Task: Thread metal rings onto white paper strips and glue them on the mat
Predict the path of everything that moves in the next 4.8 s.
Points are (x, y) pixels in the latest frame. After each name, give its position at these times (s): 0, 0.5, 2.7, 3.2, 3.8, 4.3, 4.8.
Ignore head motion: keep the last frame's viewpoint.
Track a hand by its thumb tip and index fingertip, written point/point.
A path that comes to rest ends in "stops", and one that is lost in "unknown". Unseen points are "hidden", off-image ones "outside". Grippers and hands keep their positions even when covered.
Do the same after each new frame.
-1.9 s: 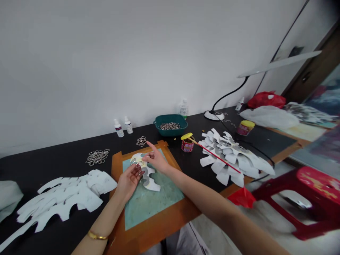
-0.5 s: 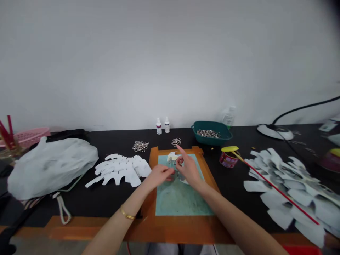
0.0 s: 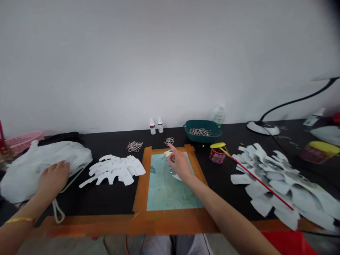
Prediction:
white paper strip with metal rings: (171, 164) (170, 164) (171, 165) (170, 165) (170, 165) (173, 155) (174, 154)
white plastic bag: (45, 168) (39, 164) (41, 166) (37, 165) (90, 153) stops
left hand: (67, 170)/(68, 166) (54, 158)/(48, 160) (67, 166)/(65, 165) (57, 165)/(60, 162) (141, 158)/(141, 153) (170, 155)/(172, 156) (170, 158)/(172, 158)

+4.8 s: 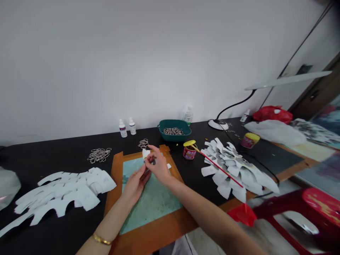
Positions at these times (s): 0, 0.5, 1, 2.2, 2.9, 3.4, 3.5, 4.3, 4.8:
white paper strip with metal rings: (148, 159) (141, 176) (139, 178) (139, 178) (140, 177) (139, 174) (140, 174) (143, 177) (143, 178)
white plastic bag: (8, 187) (8, 187) outside outside outside (3, 190) stops
left hand: (145, 164)/(147, 164) (138, 183)/(129, 181) outside outside outside unknown
right hand: (146, 161)/(146, 146) (146, 161)/(147, 147) (145, 163)/(143, 149) (145, 162)/(146, 149) (145, 162)/(148, 149) (146, 161)/(147, 148) (146, 160)/(147, 147) (146, 156)/(149, 147) (142, 166)/(141, 167)

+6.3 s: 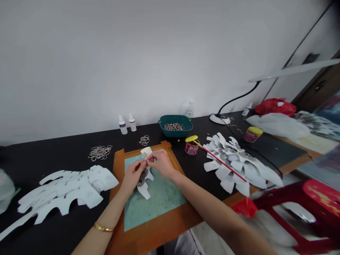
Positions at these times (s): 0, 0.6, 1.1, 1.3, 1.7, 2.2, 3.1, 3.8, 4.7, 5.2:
white paper strip with metal rings: (143, 175) (142, 175) (142, 171) (144, 170) (144, 171) (144, 171) (143, 157) (147, 164) (147, 166) (146, 161)
left hand: (148, 162)/(149, 162) (145, 161)/(146, 162) (142, 160)/(144, 160) (143, 160)/(144, 163) (145, 161)/(146, 163) (145, 160)/(145, 165) (140, 159)/(140, 158) (145, 159)/(144, 159) (144, 158)/(143, 162) (144, 159)/(141, 160)
right hand: (147, 161)/(148, 164) (146, 160)/(146, 162) (143, 160)/(144, 163) (145, 161)/(146, 163) (146, 161)/(147, 163) (146, 161)/(154, 154) (141, 160)/(143, 162) (146, 160)/(147, 162) (142, 161)/(149, 163) (144, 155)/(151, 162)

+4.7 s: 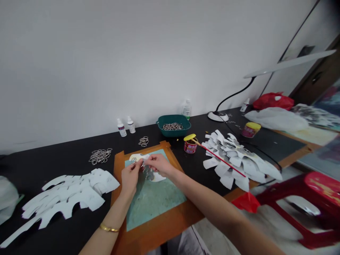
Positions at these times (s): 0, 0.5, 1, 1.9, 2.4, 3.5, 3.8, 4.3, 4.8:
white paper strip with metal rings: (146, 167) (145, 162) (145, 162) (140, 165) (140, 162) (146, 164) (147, 163) (144, 161) (140, 157)
right hand: (142, 162)/(148, 164) (143, 156)/(150, 162) (140, 162)/(146, 167) (138, 163)/(145, 168) (138, 164)/(146, 167) (140, 163)/(148, 167) (140, 162)/(148, 166) (139, 162)/(146, 165) (140, 158)/(142, 159)

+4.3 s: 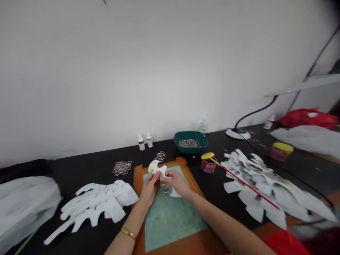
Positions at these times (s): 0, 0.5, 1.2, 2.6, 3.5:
white paper strip with metal rings: (163, 178) (160, 173) (162, 175) (166, 178) (169, 193)
left hand: (160, 173)/(161, 174) (161, 174)/(161, 174) (163, 174)/(161, 174) (163, 175)/(162, 175) (171, 183)/(167, 182)
right hand: (160, 179)/(165, 182) (161, 175)/(162, 175) (163, 171)/(164, 175) (168, 171)/(165, 161) (166, 172)/(170, 158)

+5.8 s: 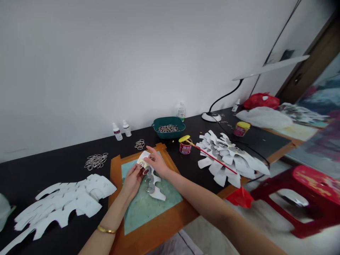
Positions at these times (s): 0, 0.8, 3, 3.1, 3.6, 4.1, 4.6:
white paper strip with metal rings: (149, 176) (149, 176) (149, 174) (148, 174) (141, 180) stops
right hand: (144, 159)/(145, 147) (150, 151)/(149, 146) (144, 164)/(144, 165) (144, 162)/(143, 164) (141, 162)/(140, 162) (144, 158)/(143, 161) (144, 160)/(143, 160)

